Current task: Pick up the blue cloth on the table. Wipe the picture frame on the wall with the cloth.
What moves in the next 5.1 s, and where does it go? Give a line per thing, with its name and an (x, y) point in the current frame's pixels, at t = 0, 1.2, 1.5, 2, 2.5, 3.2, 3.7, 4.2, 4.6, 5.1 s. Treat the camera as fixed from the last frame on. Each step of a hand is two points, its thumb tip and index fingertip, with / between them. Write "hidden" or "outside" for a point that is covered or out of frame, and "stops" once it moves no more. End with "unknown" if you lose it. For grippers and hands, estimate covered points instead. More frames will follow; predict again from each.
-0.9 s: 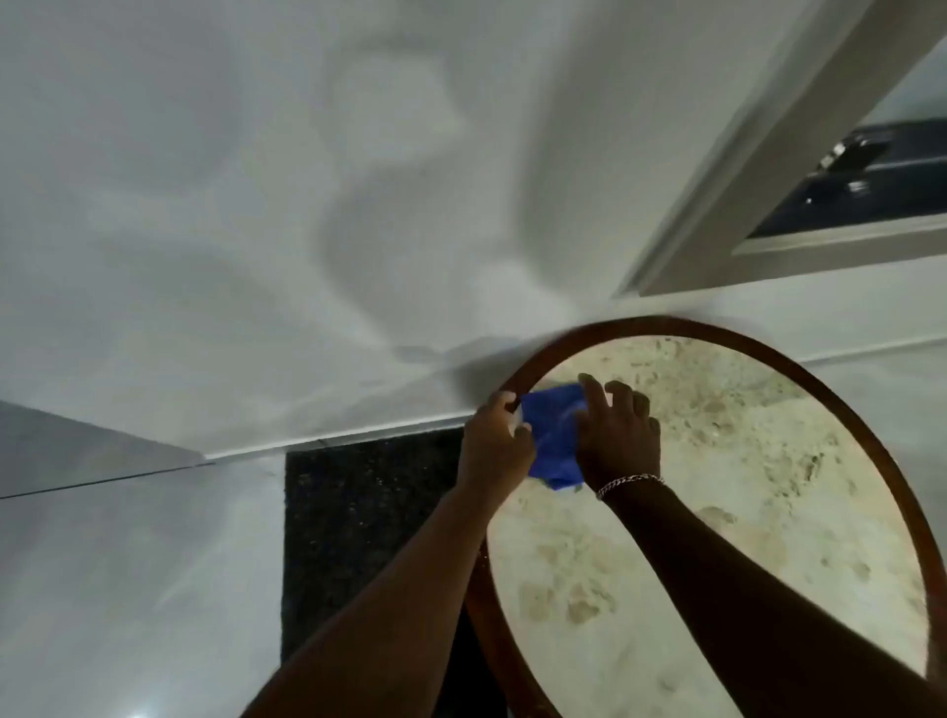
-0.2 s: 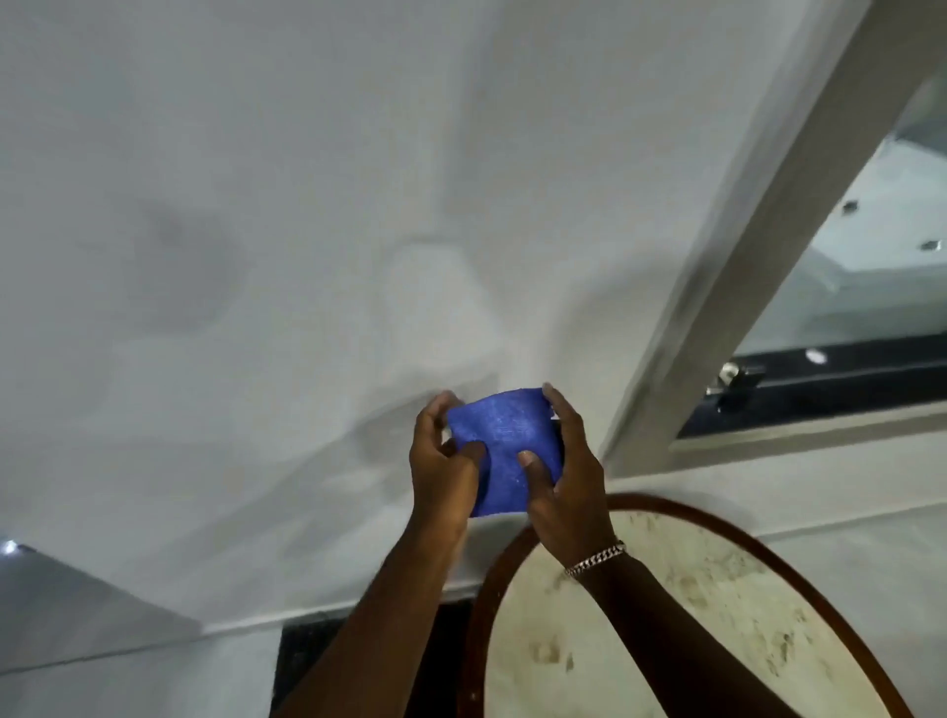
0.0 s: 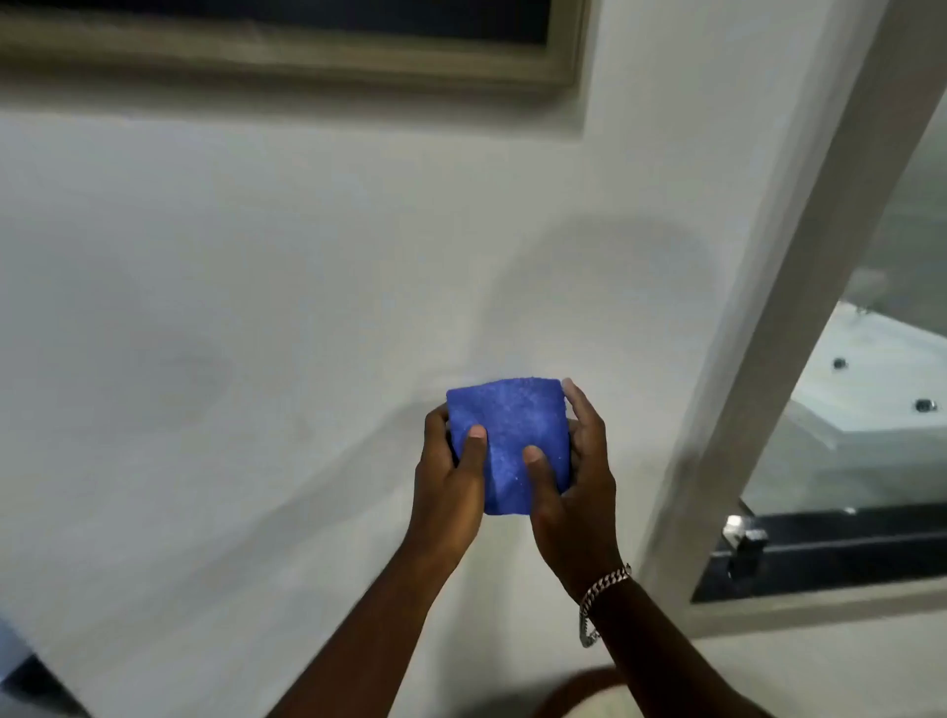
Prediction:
blue cloth: (507, 443) (392, 52) (329, 60) (239, 57) (332, 67) (228, 48) (79, 44) (86, 55) (18, 45) (147, 49)
left hand: (475, 415)/(470, 394) outside outside outside outside outside outside outside outside outside
right hand: (525, 433)/(559, 376) (307, 70)/(361, 1) (263, 75)/(301, 2) (191, 64)/(222, 19) (280, 38)/(318, 47) (159, 34)/outside outside (41, 47)/outside outside (65, 18)/outside

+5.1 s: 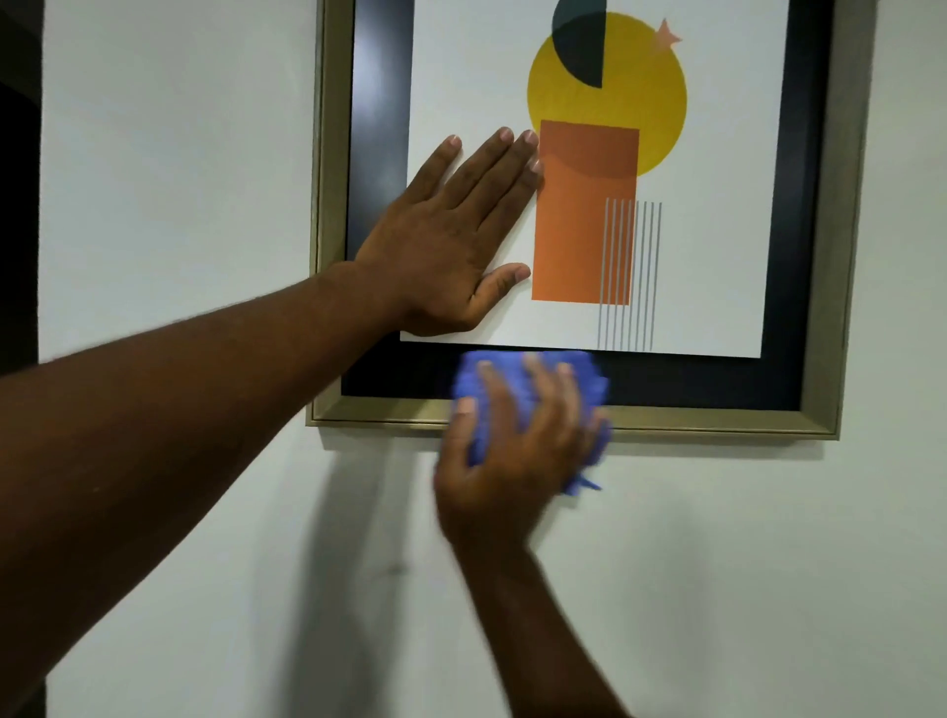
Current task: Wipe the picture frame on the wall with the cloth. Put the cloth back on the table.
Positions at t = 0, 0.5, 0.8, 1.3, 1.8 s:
blue cloth: (528, 415) (679, 429) (711, 451) (799, 473) outside
left hand: (524, 262)/(531, 155) (524, 266)/(525, 159) (575, 363)/(556, 256) (761, 489)/(748, 467) outside
right hand: (478, 397)/(495, 366) (649, 411)/(648, 393) (692, 438)/(665, 395) (783, 503)/(848, 427) outside

